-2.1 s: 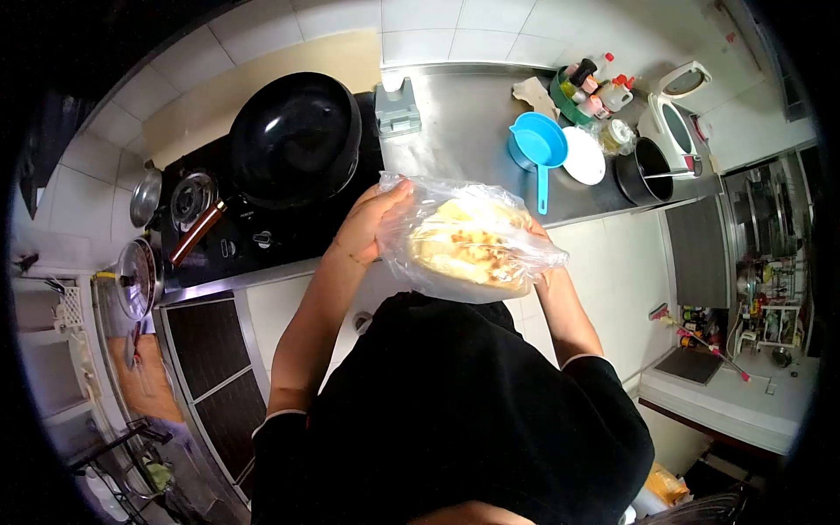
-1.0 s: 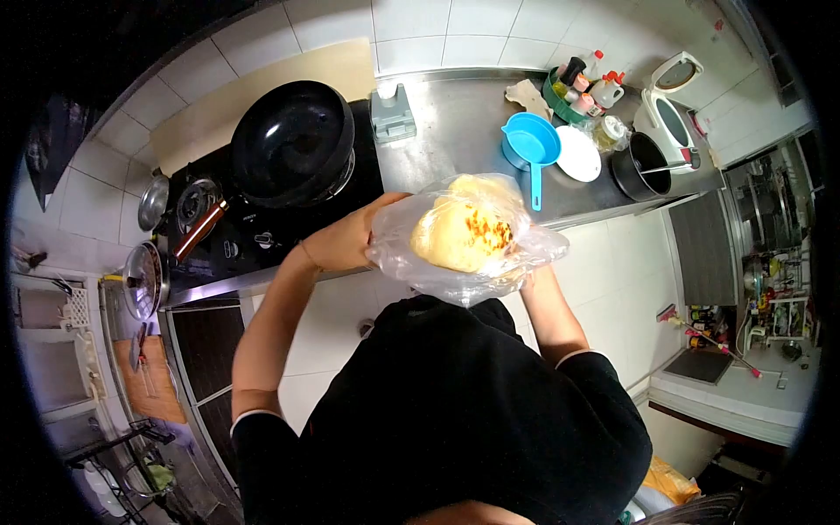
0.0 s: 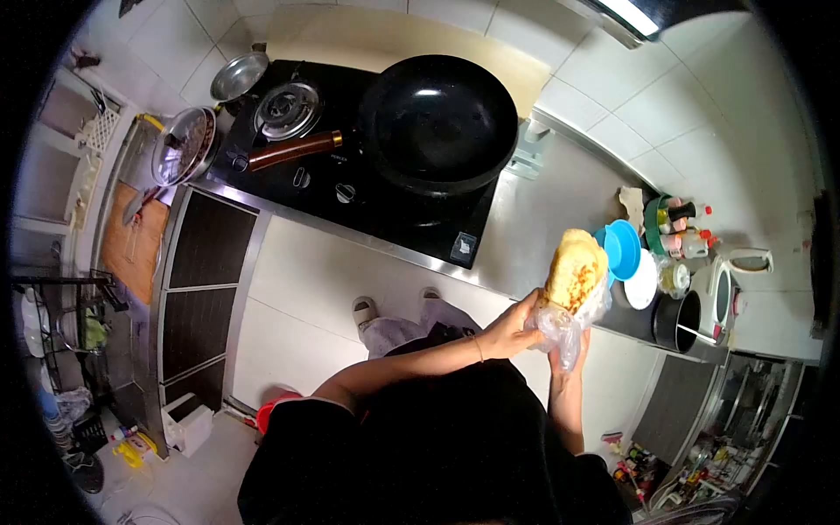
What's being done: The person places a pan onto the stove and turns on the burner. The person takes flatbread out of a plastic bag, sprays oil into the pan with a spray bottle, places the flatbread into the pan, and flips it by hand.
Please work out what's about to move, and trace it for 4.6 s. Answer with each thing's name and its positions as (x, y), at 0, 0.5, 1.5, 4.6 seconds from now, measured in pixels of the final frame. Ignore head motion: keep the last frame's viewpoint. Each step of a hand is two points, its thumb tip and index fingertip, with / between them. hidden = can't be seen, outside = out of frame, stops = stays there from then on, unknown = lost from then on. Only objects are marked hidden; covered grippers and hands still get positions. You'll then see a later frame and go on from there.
flatbread: (574, 278) (574, 293) (536, 315) hidden
clear plastic bag: (567, 322) (555, 320) (511, 337) hidden
black wok with wooden handle: (437, 125) (437, 125) (424, 126) (87, 397)
left hand: (547, 334)/(557, 295) (437, 248)/(439, 185) (275, 123)/(277, 110) (116, 434)/(118, 436)
right hand: (580, 317)/(574, 299) (574, 312)/(563, 297) (540, 333)/(530, 318) unknown

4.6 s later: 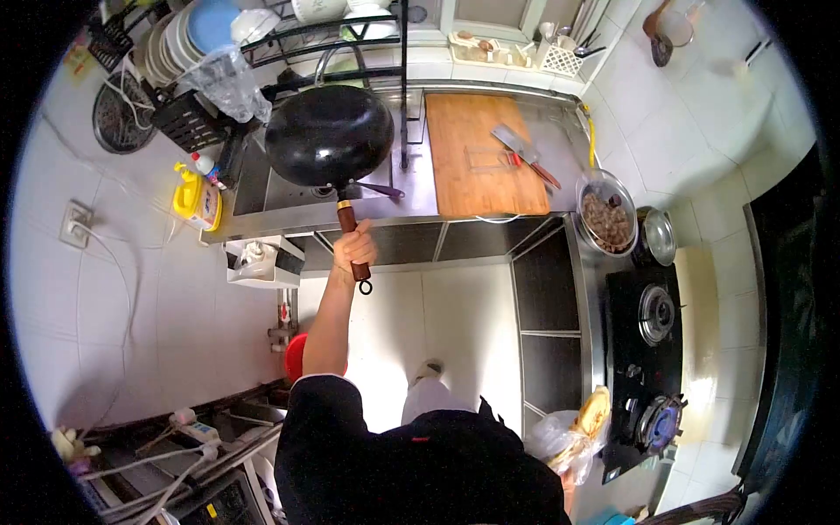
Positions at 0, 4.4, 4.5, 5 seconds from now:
flatbread: hidden hidden (645, 448) (662, 424)
black wok with wooden handle: (329, 136) (685, 370) stops
left hand: (357, 232)/(354, 235) (562, 344)/(560, 343) (600, 370)/(597, 370) (640, 422)/(655, 426)

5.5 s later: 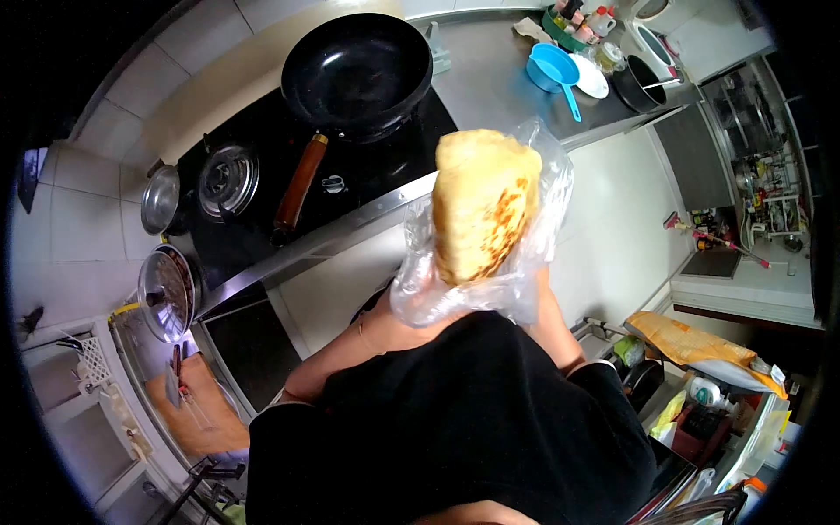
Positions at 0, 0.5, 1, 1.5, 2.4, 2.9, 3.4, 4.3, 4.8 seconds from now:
flatbread: (482, 207) (544, 200) (505, 183) (454, 203) (462, 208) (461, 206) (458, 205) (446, 200) (414, 197)
clear plastic bag: (483, 260) (511, 241) (497, 247) (459, 252) (467, 254) (467, 253) (464, 250) (452, 241) (432, 238)
left hand: (479, 304)/(475, 244) (527, 330)/(537, 258) (492, 282)/(494, 242) (448, 262)/(451, 244) (458, 267)/(460, 240) (458, 265)/(459, 242) (456, 263)/(458, 239) (448, 254)/(449, 231) (407, 238)/(429, 230)
right hand: (498, 233)/(497, 205) (508, 222)/(498, 196) (520, 222)/(510, 202) (482, 241)/(480, 225) (490, 244)/(489, 227) (489, 242)/(487, 225) (487, 238)/(485, 222) (478, 228)/(474, 215) (460, 236)/(450, 220)

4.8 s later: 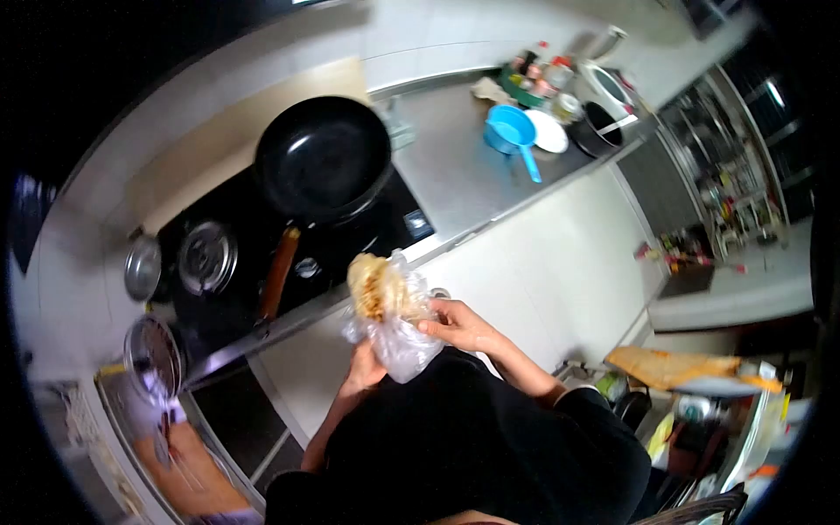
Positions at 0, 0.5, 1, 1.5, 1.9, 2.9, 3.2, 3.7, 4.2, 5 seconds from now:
flatbread: (378, 289) (451, 220) (506, 156) (485, 170) (451, 209) (384, 306) (382, 312) (364, 327) (362, 317) (379, 289)
clear plastic bag: (396, 325) (468, 248) (525, 172) (514, 179) (489, 218) (426, 310) (423, 317) (407, 329) (403, 324) (418, 297)
oil spray bottle with black top: (522, 66) (522, 66) (524, 65) (523, 65) (573, 51) (534, 207) (528, 216) (499, 218) (495, 226) (507, 218)
left hand: (374, 325)/(394, 315) (449, 245)/(459, 242) (523, 169)/(521, 172) (517, 181)/(502, 187) (476, 242)/(472, 241) (417, 329)/(408, 314) (413, 335)/(408, 322) (402, 348)/(397, 334) (395, 347)/(389, 331) (408, 320)/(398, 303)
right hand: (420, 326)/(411, 309) (558, 184)/(543, 186) (535, 64)/(550, 61) (524, 50)/(534, 53) (597, 29)/(586, 21) (547, 183)/(525, 155) (537, 194)/(514, 166) (494, 202)/(471, 177) (488, 206)/(469, 184) (502, 196)/(483, 175)

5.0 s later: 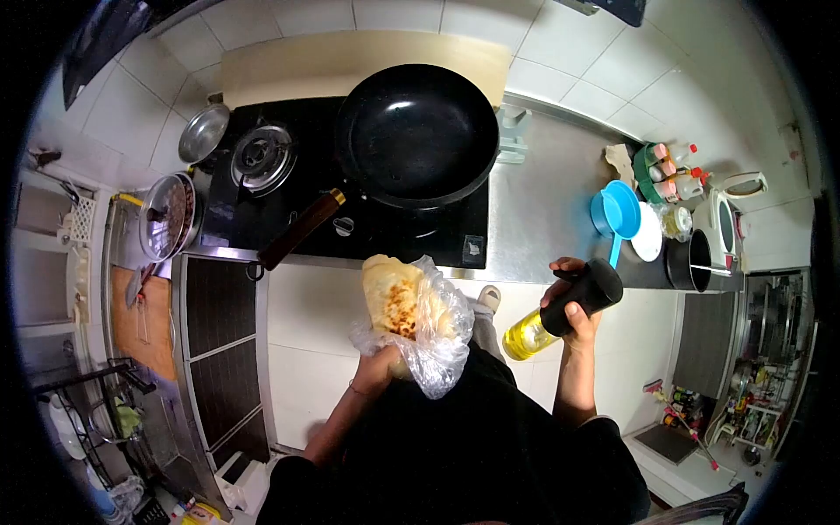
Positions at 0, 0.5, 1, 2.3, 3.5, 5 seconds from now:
flatbread: (396, 299) (395, 296) (392, 296) (281, 254) (360, 309) (414, 299)
clear plastic bag: (428, 331) (428, 328) (425, 327) (324, 265) (396, 333) (471, 332)
oil spray bottle with black top: (559, 314) (561, 310) (560, 313) (561, 312) (489, 235) (658, 254)
left hand: (403, 346)/(406, 323) (405, 345)/(407, 324) (402, 341)/(404, 319) (300, 297)/(294, 274) (377, 357)/(371, 332) (451, 345)/(458, 335)
right hand: (568, 305)/(566, 265) (571, 303)/(566, 262) (569, 306)/(566, 263) (570, 307)/(564, 263) (469, 207)/(474, 208) (675, 237)/(675, 222)

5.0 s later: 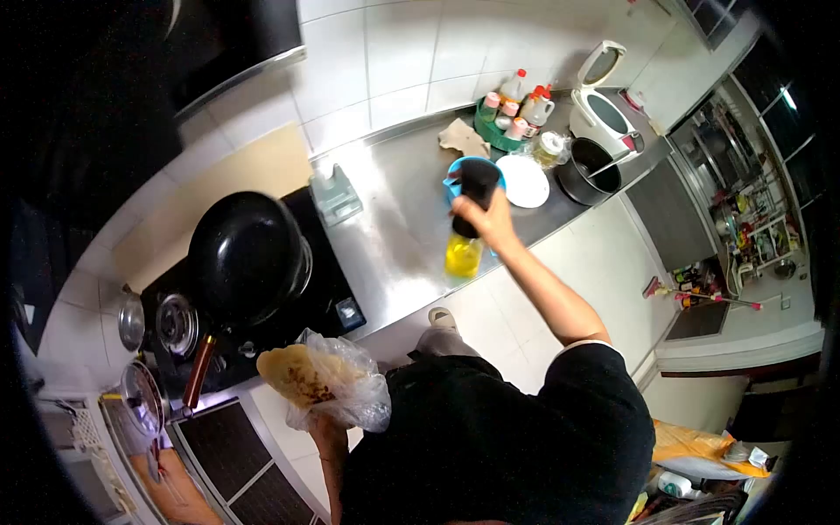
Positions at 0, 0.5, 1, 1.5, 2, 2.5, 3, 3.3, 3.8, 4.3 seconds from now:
flatbread: (304, 375) (350, 347) (383, 322) (416, 264) (357, 269) (220, 225) (253, 259) stops
clear plastic bag: (339, 385) (397, 344) (429, 307) (433, 281) (353, 360) (302, 396) (298, 406) (306, 391) (316, 389) (379, 365)
oil spray bottle with black top: (469, 220) (515, 89) (495, 104) stops
left hand: (325, 401)/(331, 391) (394, 351)/(404, 348) (429, 325)/(425, 324) (427, 287)/(417, 275) (363, 348)/(343, 310) (309, 399)/(303, 388) (299, 417)/(295, 408) (304, 402)/(299, 389) (333, 410)/(312, 391) (400, 399)/(361, 369)
right hand: (456, 201)/(457, 184) (505, 77)/(520, 71) (485, 101)/(495, 95) (413, 218)/(405, 220) (299, 269)/(301, 252) (196, 224)/(202, 207) (217, 219)/(219, 193) (264, 226)/(257, 200) (357, 360)/(339, 329) (428, 322)/(415, 321)

